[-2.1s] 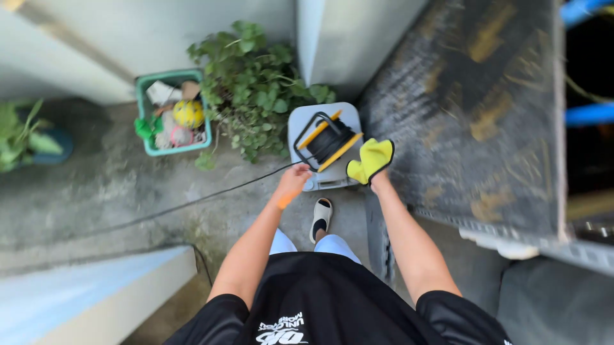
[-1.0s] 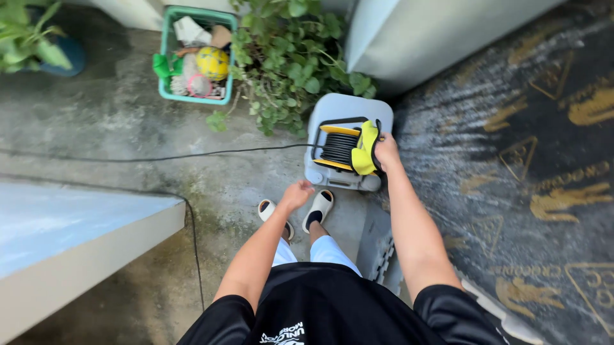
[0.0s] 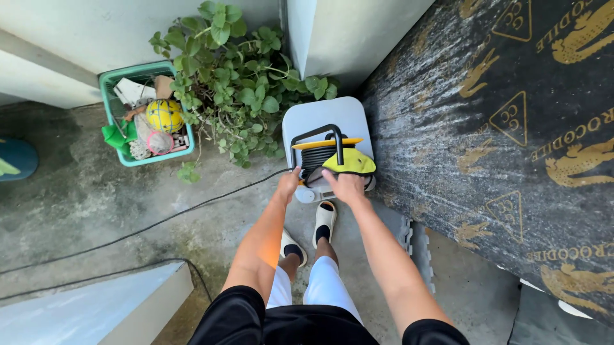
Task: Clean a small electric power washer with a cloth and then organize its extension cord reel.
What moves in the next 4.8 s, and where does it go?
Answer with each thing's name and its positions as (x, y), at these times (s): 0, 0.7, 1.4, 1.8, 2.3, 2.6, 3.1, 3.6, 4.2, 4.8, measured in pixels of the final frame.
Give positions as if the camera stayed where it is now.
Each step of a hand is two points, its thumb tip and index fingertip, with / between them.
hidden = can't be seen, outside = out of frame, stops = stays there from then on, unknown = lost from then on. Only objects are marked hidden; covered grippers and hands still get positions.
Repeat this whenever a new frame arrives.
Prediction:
yellow extension reel with black cord: (320, 156) (324, 167) (330, 167) (335, 166) (341, 167) (343, 168) (340, 169) (344, 168) (340, 175) (345, 171)
yellow and grey cloth: (347, 164) (326, 169) (328, 170) (330, 174) (333, 171) (326, 168) (328, 172) (338, 170) (339, 185) (346, 174)
left hand: (299, 167)/(302, 177) (288, 172)/(296, 172) (309, 195)/(304, 176) (303, 200)/(312, 176) (330, 190)/(319, 185) (315, 178)/(310, 171) (322, 203)/(315, 184) (345, 185)/(336, 185) (349, 192)/(346, 190) (345, 189)/(340, 189)
right hand: (320, 175)/(333, 163) (289, 188)/(308, 171) (314, 197)/(307, 190) (331, 201)/(331, 183) (347, 192)/(355, 183) (346, 190)/(363, 184) (339, 190)/(348, 187) (326, 190)/(321, 190) (328, 196)/(321, 194) (359, 183)/(351, 185)

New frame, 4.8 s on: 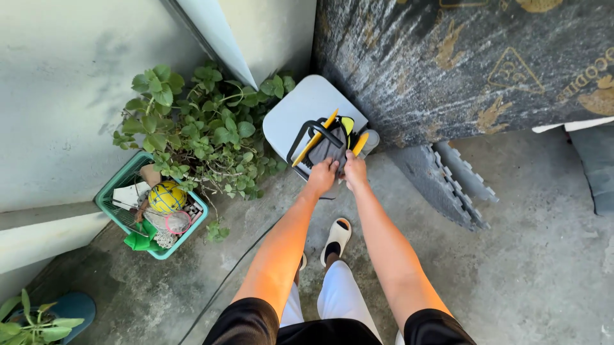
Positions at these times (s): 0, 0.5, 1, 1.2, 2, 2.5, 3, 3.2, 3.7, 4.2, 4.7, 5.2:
yellow extension reel with black cord: (328, 147) (321, 144) (308, 143) (306, 144) (279, 300) outside outside outside outside outside outside outside
yellow and grey cloth: (330, 149) (307, 151) (296, 161) (298, 170) (321, 325) outside outside outside outside outside outside outside
left hand: (337, 162)/(333, 165) (298, 165)/(299, 163) (297, 180)/(296, 185) (302, 183)/(300, 188) (344, 324)/(343, 323) outside outside outside outside outside outside outside
right hand: (347, 149)/(342, 155) (339, 134)/(342, 140) (324, 144)/(333, 126) (296, 148)/(294, 122) (247, 280)/(258, 274) outside outside outside outside outside outside outside

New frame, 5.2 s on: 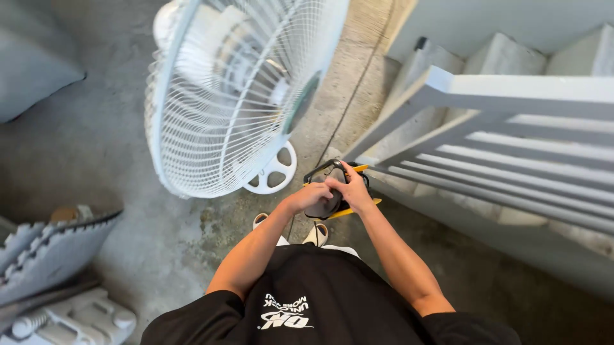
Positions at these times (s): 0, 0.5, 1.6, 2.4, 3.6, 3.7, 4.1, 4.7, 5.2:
yellow extension reel with black cord: (341, 190) (309, 177) (272, 138) (184, 120) (267, 100) (277, 98) (313, 69) (352, 93) (314, 135)
yellow and grey cloth: (325, 192) (302, 181) (266, 138) (178, 120) (261, 88) (271, 87) (307, 66) (336, 74) (318, 120)
white pedestal fan: (245, 96) (266, 88) (195, 59) (68, 31) (40, 38) stops
left hand: (325, 194)/(334, 190) (232, 161)/(232, 155) (161, 76)/(153, 65) (46, 62)/(50, 55) (265, 104)/(265, 95) (275, 99)/(273, 98) (311, 79)/(316, 81) (332, 88)/(333, 95) (318, 124)/(311, 135)
right hand: (329, 181)/(337, 161) (311, 170)/(315, 147) (273, 127)/(282, 107) (188, 106)/(201, 88) (268, 83)/(282, 66) (278, 79)/(293, 64) (318, 66)/(336, 62) (342, 72)/(358, 78) (317, 126)/(323, 139)

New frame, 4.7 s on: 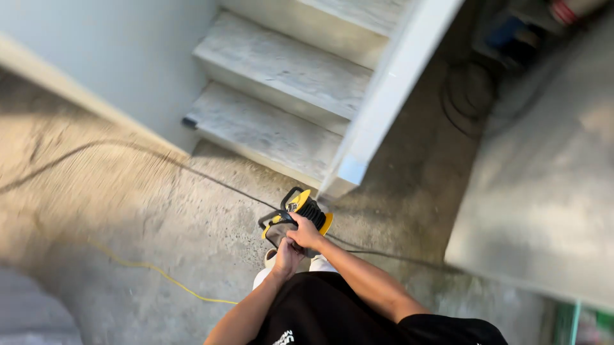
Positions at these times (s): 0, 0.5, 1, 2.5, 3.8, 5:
yellow extension reel with black cord: (301, 217) (359, 261) (486, 323) outside outside outside
yellow and grey cloth: (281, 235) (341, 258) (455, 298) outside outside outside
left hand: (292, 237)/(298, 235) (347, 258)/(357, 264) (474, 301)/(478, 317) outside outside outside
right hand: (287, 232)/(289, 212) (351, 259)/(360, 249) (476, 322)/(478, 309) outside outside outside

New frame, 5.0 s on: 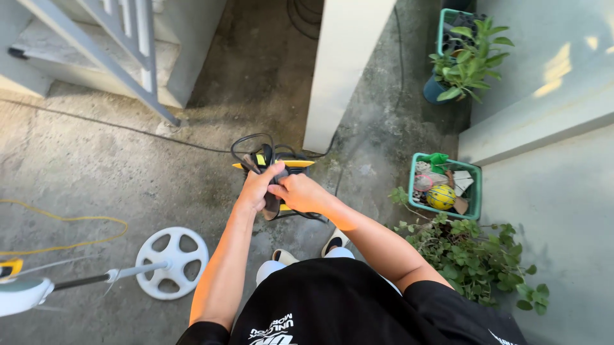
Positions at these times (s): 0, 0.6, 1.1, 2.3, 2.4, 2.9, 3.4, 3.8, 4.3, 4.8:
yellow extension reel with black cord: (278, 185) (201, 142) (174, 89) (188, 106) (173, 102) (101, 93) outside outside outside outside
yellow and grey cloth: (268, 187) (195, 152) (181, 91) (180, 99) (165, 97) (97, 90) outside outside outside outside
left hand: (278, 162)/(280, 167) (187, 125)/(189, 126) (184, 71)/(185, 73) (194, 100)/(194, 100) (178, 99)/(176, 99) (107, 95)/(106, 96) outside outside outside outside
right hand: (272, 188)/(282, 196) (339, 204)/(345, 200) (347, 169)/(354, 176) (182, 201)/(185, 206) (165, 197)/(170, 201) (45, 212)/(51, 214) outside outside outside outside

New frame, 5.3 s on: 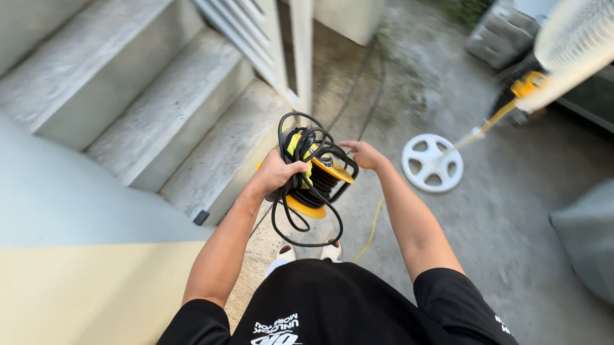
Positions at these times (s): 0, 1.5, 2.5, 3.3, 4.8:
yellow extension reel with black cord: (313, 179) (223, 86) (275, 70) (282, 123) (308, 92)
yellow and grey cloth: (298, 165) (208, 87) (255, 68) (273, 102) (291, 70)
left hand: (304, 166)/(303, 163) (215, 76)/(219, 77) (262, 55)/(263, 55) (276, 111)/(282, 105) (296, 75)/(302, 66)
right hand: (356, 159)/(339, 144) (215, 88)/(221, 81) (391, 162)/(401, 175) (292, 104)/(299, 93) (336, 119)/(351, 101)

